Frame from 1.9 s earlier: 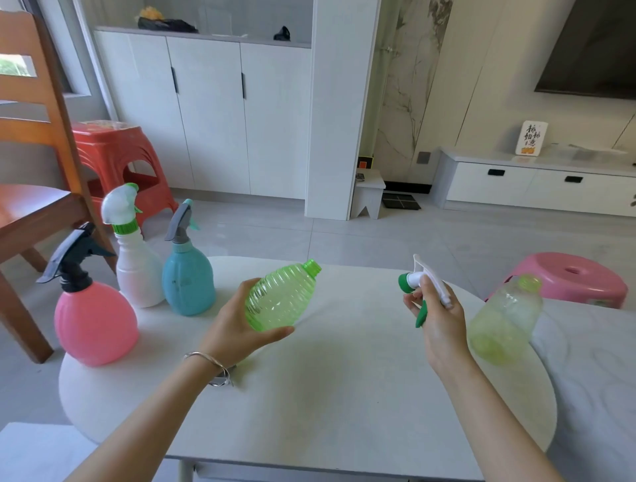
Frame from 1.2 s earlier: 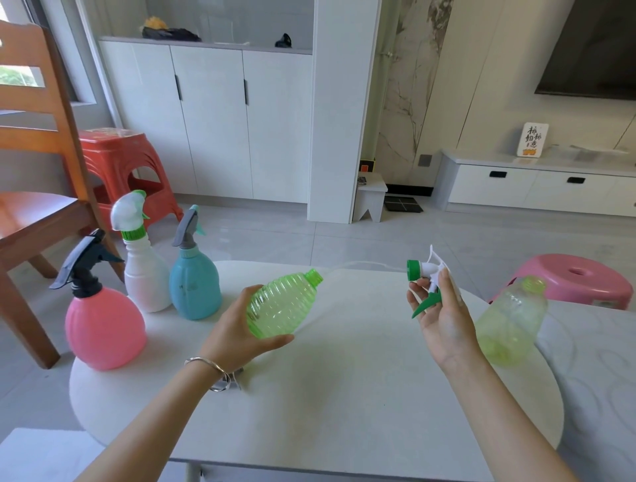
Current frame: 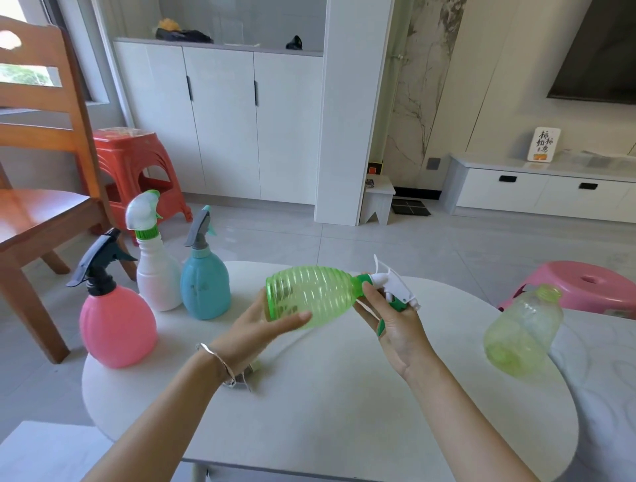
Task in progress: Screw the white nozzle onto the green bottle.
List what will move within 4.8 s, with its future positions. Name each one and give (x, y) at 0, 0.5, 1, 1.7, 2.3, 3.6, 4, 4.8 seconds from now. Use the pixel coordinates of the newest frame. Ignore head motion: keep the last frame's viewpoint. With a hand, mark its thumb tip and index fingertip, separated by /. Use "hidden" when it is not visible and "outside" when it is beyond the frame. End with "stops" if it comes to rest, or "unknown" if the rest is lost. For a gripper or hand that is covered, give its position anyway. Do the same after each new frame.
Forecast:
green ribbed bottle: (312, 295) (305, 314) (305, 295) (296, 300) (295, 298) (159, 300) (167, 329) (169, 333)
white spray nozzle with green collar: (391, 287) (379, 289) (383, 281) (372, 284) (372, 278) (213, 233) (181, 268) (175, 272)
left hand: (305, 311)/(300, 286) (287, 300)/(284, 282) (295, 305)/(291, 286) (289, 291)/(286, 281) (294, 323)/(281, 277) (100, 306)/(49, 258) (127, 349)/(90, 308) (131, 342)/(104, 304)
right hand: (364, 289)/(362, 276) (352, 292)/(348, 281) (357, 282)/(355, 270) (343, 280)/(345, 272) (345, 276)/(340, 266) (138, 313)/(183, 266) (147, 347)/(172, 300) (148, 348)/(177, 300)

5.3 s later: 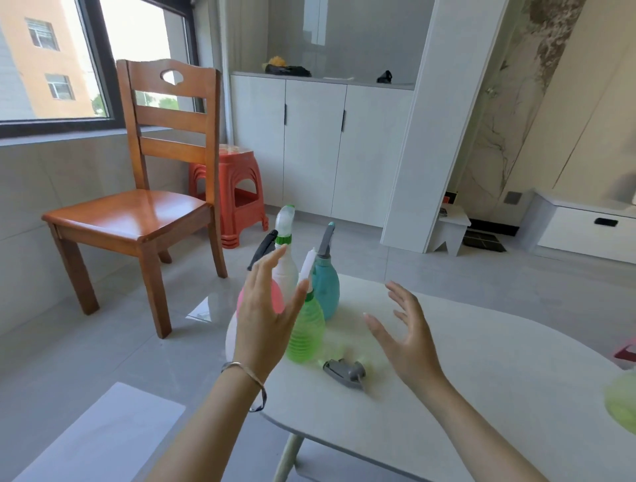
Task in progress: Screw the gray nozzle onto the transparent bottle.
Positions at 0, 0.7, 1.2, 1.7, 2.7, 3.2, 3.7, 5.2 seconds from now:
transparent yellowish bottle: (623, 400) (623, 400) (593, 368) (419, 295) (360, 310) (365, 330) (370, 342) (417, 326)
gray spray nozzle: (345, 372) (345, 372) (345, 372) (368, 350) (416, 305) (556, 289) (561, 295) (515, 289)
left hand: (307, 278)/(291, 247) (513, 380)/(487, 329) (541, 397)/(502, 335) (462, 340)/(426, 293) (386, 351)/(365, 300) (393, 365)/(360, 316) (393, 379)/(367, 325) (408, 296)/(410, 308)
right hand: (365, 315)/(382, 283) (621, 370)/outside (592, 362)/outside (474, 325)/(463, 310) (417, 314)/(415, 301) (551, 295)/(548, 292) (551, 298)/(549, 291) (498, 305)/(482, 299)

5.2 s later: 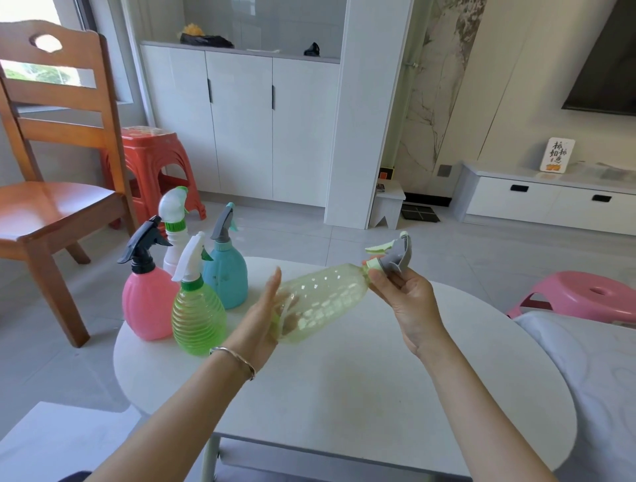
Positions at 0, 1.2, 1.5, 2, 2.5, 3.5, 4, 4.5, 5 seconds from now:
transparent yellowish bottle: (320, 301) (332, 301) (325, 294) (323, 301) (325, 297) (317, 294) (292, 278) (116, 295) (122, 352)
gray spray nozzle: (394, 255) (407, 271) (405, 274) (401, 280) (399, 286) (393, 266) (370, 228) (108, 186) (103, 271)
left hand: (289, 273)/(303, 285) (301, 273)/(307, 279) (310, 289)/(302, 274) (291, 270)/(299, 272) (315, 319)/(303, 269) (306, 292)/(299, 280) (261, 273)/(267, 269) (144, 322)/(121, 272) (144, 361)/(127, 330)
right hand: (373, 272)/(367, 268) (387, 278)/(382, 279) (385, 283)/(380, 283) (375, 290)/(373, 289) (374, 286)/(372, 299) (372, 260)/(367, 262) (349, 237)/(342, 239) (93, 235)/(103, 223) (103, 323)/(121, 289)

